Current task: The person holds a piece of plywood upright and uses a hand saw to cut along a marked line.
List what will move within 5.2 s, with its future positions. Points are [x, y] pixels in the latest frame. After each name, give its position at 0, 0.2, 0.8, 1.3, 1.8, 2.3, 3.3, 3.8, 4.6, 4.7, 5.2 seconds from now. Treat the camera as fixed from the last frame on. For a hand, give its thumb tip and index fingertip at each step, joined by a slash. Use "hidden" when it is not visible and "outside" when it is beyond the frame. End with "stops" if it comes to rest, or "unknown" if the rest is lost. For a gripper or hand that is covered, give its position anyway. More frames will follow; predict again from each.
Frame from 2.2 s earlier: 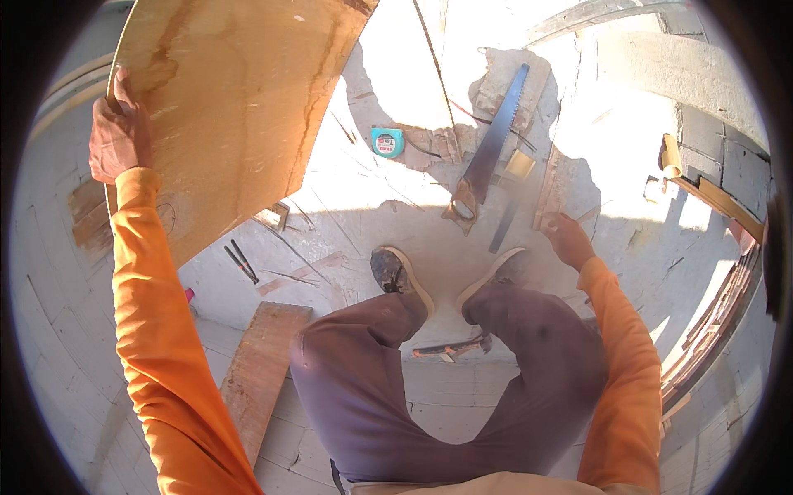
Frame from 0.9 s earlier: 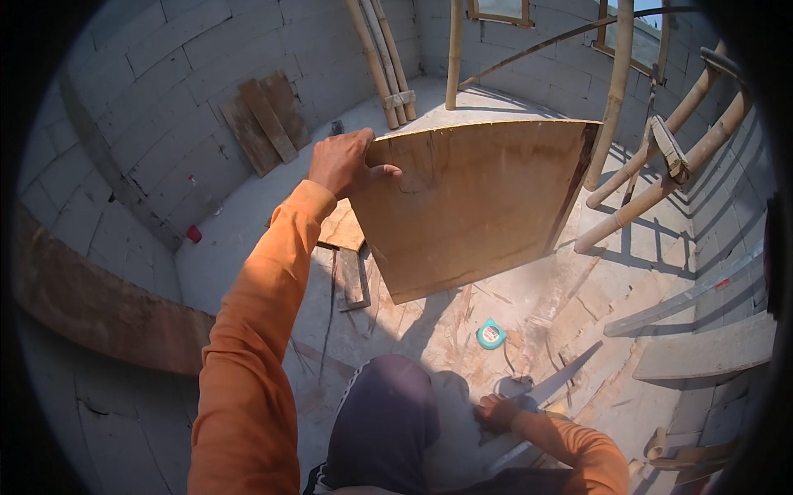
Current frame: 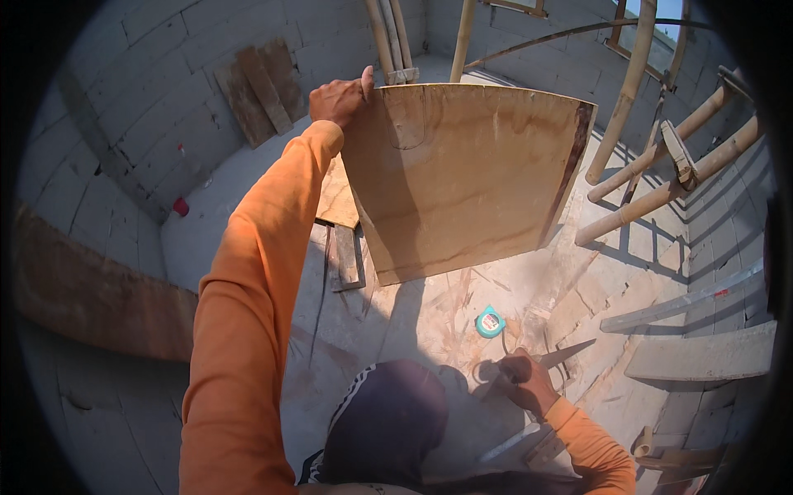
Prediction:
large plywood sheet with pencil mark: [461, 177] [445, 171] [440, 168] [435, 169] [433, 162] [438, 172] [452, 172] [446, 171] stops
hand saw with wooden handle: [540, 363] [551, 354] [620, 364] [617, 406] [658, 362] [536, 164] [399, 195] [390, 204] [382, 198] [379, 183] [385, 183]
left hand: [369, 71]/[354, 98] [350, 70]/[338, 92] [358, 71]/[351, 78] [355, 79]/[353, 79] [363, 83]/[359, 81] [364, 92]/[360, 94] [362, 87]/[356, 92] [363, 85]/[358, 91] stops
right hand: [501, 381]/[502, 365] [560, 344]/[562, 332] [659, 372]/[662, 371] [637, 447]/[643, 451] [680, 398]/[687, 394] [564, 264]/[572, 238] [397, 282]/[418, 260] [387, 284]/[408, 262] [379, 275]/[401, 252] [378, 267]/[399, 243] [386, 264]/[406, 239]

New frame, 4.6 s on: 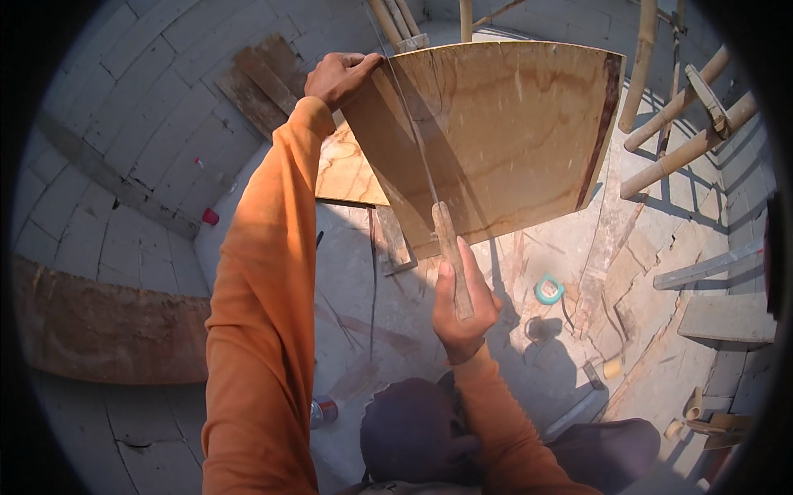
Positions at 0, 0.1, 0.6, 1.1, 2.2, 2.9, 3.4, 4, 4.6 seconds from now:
hand saw with wooden handle: [429, 176] [423, 160] [429, 159] [423, 138] [467, 183] [439, 162] [444, 181] [444, 186] [426, 147]
left hand: [377, 56]/[367, 66] [375, 56]/[367, 64] [375, 58]/[370, 61] [375, 111]/[367, 71] [378, 101]/[373, 63] [377, 101]/[381, 52] stops
right hand: [442, 261]/[462, 234] [440, 252]/[459, 223] [448, 248]/[466, 219] [445, 235]/[464, 204] [492, 285]/[507, 260] [461, 252]/[475, 228] [469, 274]/[481, 250] [468, 277]/[478, 254] [452, 236]/[465, 212]

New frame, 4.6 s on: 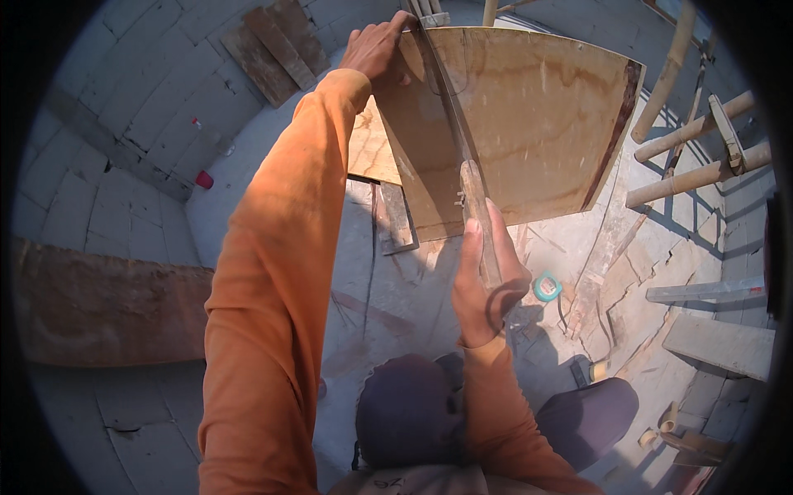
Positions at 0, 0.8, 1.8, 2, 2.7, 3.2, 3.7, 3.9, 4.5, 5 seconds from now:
hand saw with wooden handle: [458, 136] [457, 110] [448, 78] [468, 173] [443, 73] [444, 72] [449, 83] [471, 180] [458, 101] [450, 89]
left hand: [403, 76]/[414, 28] [402, 82]/[406, 35] [404, 84]/[406, 31] [398, 84]/[398, 34] [406, 84]/[405, 37] [406, 84]/[407, 31] [405, 81]/[406, 31] [403, 81]/[405, 35] [399, 66]/[397, 29] [399, 74]/[400, 28]
right hand: [475, 234]/[490, 210] [469, 209]/[486, 185] [477, 161]/[491, 139] [485, 263]/[500, 239] [472, 141]/[486, 123] [472, 149]/[487, 128] [471, 164]/[487, 144] [480, 276]/[506, 250] [474, 189]/[491, 168] [476, 172]/[491, 152]

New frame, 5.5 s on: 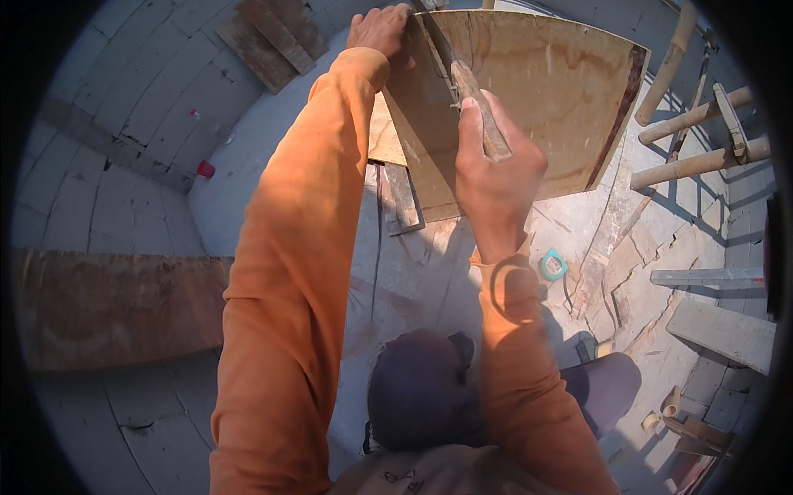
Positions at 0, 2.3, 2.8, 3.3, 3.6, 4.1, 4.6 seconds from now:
hand saw with wooden handle: [445, 57] [449, 69] [440, 60] [451, 74] [463, 93] [444, 69] [444, 56]
right hand: [472, 137]/[488, 120] [480, 138]/[496, 117] [471, 124]/[483, 105] [470, 133]/[484, 117] [491, 173]/[503, 151] [473, 135]/[483, 115] [476, 117]/[489, 98]

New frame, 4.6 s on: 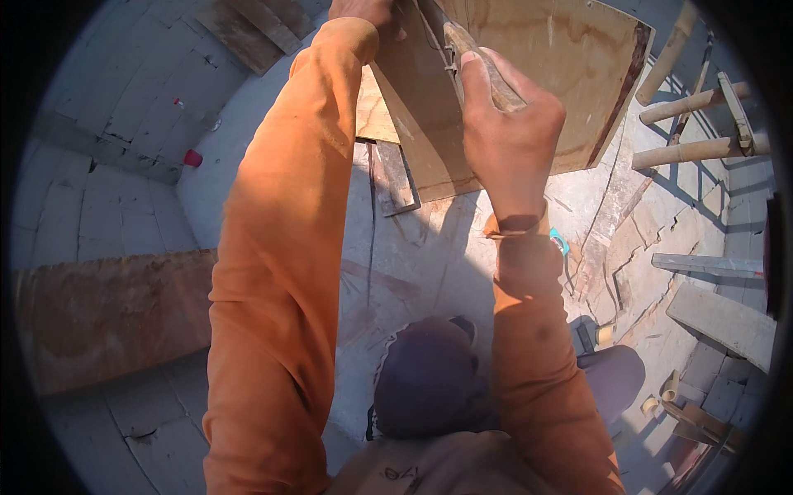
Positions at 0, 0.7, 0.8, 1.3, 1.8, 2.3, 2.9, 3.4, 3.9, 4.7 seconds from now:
large plywood sheet with pencil mark: [523, 71] [496, 79] [496, 80] [507, 84] [508, 74] [521, 75] [500, 82] [498, 84] [498, 83] [517, 83]
hand saw with wooden handle: [440, 25] [473, 138] [458, 103] [462, 73] [446, 41] [447, 35] [459, 88] [464, 110] [470, 131] [451, 55]
right hand: [478, 92]/[492, 72] [501, 236]/[514, 210] [496, 194]/[508, 169] [494, 155]/[505, 130] [490, 114]/[501, 96] [482, 105]/[497, 84] [496, 169]/[508, 144] [501, 205]/[513, 180] [497, 219]/[511, 191] [488, 121]/[502, 98]

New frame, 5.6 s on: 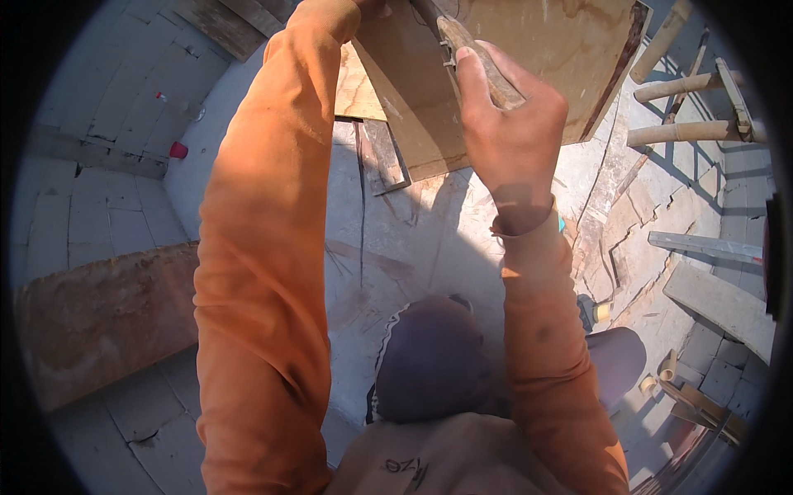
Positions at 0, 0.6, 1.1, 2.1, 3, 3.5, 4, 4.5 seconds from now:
large plywood sheet with pencil mark: [511, 52] [492, 61] stops
hand saw with wooden handle: [436, 20] [456, 83] [465, 116] [470, 111] [465, 108] [456, 72] [472, 115] [460, 77]
right hand: [469, 81]/[482, 64] [493, 158]/[506, 131] [502, 201]/[516, 176] [499, 197]/[517, 167] [506, 194]/[523, 162] [505, 179]/[518, 152] [509, 202]/[523, 172] [511, 161]/[519, 139]

